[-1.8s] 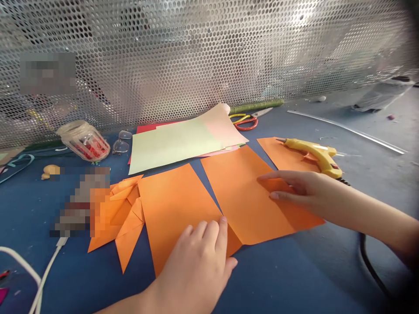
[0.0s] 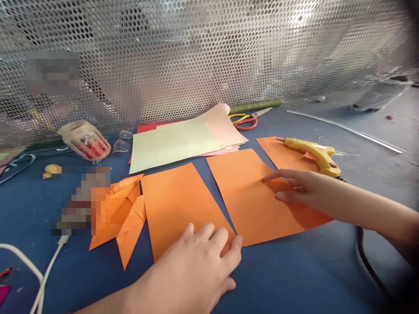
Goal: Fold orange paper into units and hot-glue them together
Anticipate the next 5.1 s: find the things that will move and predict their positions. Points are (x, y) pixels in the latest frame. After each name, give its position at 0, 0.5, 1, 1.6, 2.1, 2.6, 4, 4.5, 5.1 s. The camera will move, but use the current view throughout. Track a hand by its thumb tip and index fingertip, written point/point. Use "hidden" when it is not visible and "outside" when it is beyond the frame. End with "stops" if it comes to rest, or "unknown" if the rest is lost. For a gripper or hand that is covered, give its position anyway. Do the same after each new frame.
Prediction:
orange paper sheet: (183, 218) (186, 218) (205, 232) (217, 290) (207, 268) (210, 245) (213, 236) (213, 239) (211, 241)
orange paper sheet: (261, 196) (254, 174) (248, 152) (249, 170) stops
left hand: (233, 280)/(237, 241) (234, 284)/(240, 240) outside/(241, 231) outside outside/(179, 306) (183, 308)/(197, 277) unknown

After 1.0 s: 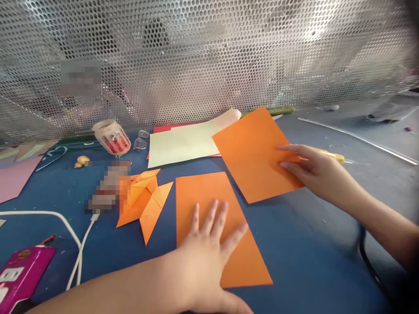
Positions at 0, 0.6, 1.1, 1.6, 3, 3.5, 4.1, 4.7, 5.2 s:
orange paper sheet: (215, 222) (227, 263) (219, 245) (220, 232) (222, 226) stops
orange paper sheet: (257, 155) (258, 171) stops
left hand: outside/(248, 224) (203, 303)/outside (177, 297)/(195, 272) (194, 283)/(207, 257) unknown
right hand: (277, 161)/(280, 152) outside/(235, 281) (226, 238)/(254, 252) (222, 225)/(246, 238) (226, 216)/(215, 218) (228, 217)/(217, 218) (227, 217)/(219, 219) (229, 231)/(213, 234) (226, 223)/(217, 224)

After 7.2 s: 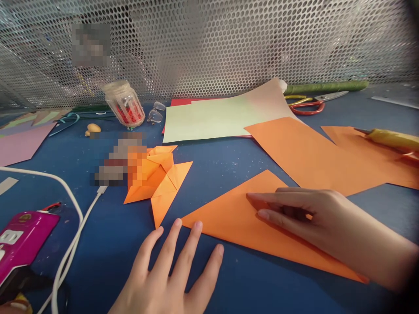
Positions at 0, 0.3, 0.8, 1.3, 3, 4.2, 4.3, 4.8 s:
orange paper sheet: (261, 220) (260, 221) (261, 218) (260, 218) (259, 220) (287, 276) (290, 283) (277, 277)
right hand: (257, 211)/(244, 204) (257, 209)/(244, 204) (263, 231)/(222, 239) (273, 238)/(227, 247) (309, 284)/(276, 237) unknown

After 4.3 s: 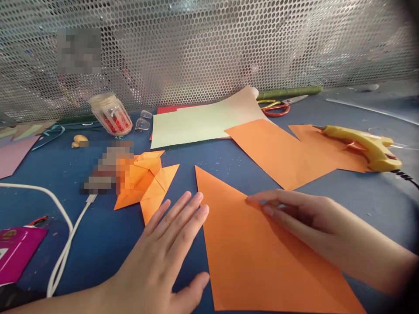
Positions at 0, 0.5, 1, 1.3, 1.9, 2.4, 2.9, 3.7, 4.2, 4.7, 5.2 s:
orange paper sheet: (262, 260) (254, 258) (246, 258) (246, 258) (245, 258) (243, 250) (244, 253) (247, 254) (249, 255) (253, 254) (257, 250)
left hand: (191, 251)/(205, 207) (212, 275)/(210, 218) (220, 217)/(223, 186) (217, 215)/(224, 187) (210, 210)/(225, 187) (194, 214)/(228, 195) (223, 229)/(229, 196) (219, 230)/(228, 194) (219, 229)/(227, 193) stops
right hand: (264, 207)/(242, 204) outside/(234, 216) (267, 313)/(226, 223) (264, 307)/(224, 226) (266, 300)/(225, 227) (275, 292)/(238, 277) (277, 300)/(245, 274) (249, 235)/(217, 204) (247, 223)/(219, 191) (288, 245)/(259, 212) unknown

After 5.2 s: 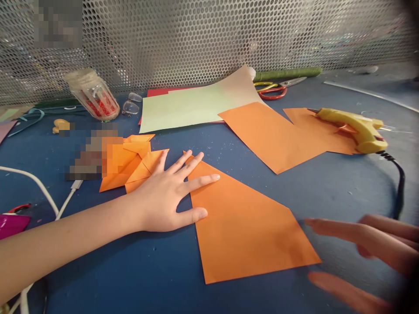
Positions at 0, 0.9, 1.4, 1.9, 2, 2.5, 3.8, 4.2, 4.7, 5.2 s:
orange paper sheet: (242, 229) (220, 188) (219, 189) (221, 192) (220, 190) (219, 190) (219, 187) (220, 187) (220, 188) (216, 186)
left hand: (205, 211)/(218, 178) (203, 187)/(202, 184) (196, 182)/(208, 174) (208, 198)/(210, 171) (205, 192)/(206, 167) (206, 193)/(201, 163) (194, 191)/(199, 206) (186, 194)/(225, 201) (185, 194)/(222, 206) (185, 193)/(221, 196)

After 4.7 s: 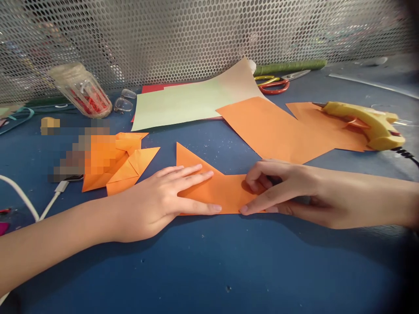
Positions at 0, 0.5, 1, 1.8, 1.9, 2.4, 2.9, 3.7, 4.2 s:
left hand: (178, 198)/(219, 210) (178, 197)/(218, 199) (187, 201)/(215, 201) (176, 201)/(225, 218) (178, 202)/(223, 217) (186, 208)/(215, 216) (194, 219)/(202, 224) (197, 204)/(188, 204) (191, 191)/(208, 172)
right hand: (260, 206)/(240, 221) (255, 207)/(221, 209) (256, 209)/(220, 219) (260, 203)/(222, 220) (261, 203)/(222, 219) (264, 204)/(226, 220) (248, 232)/(214, 216) (239, 204)/(225, 201) (236, 208)/(216, 188)

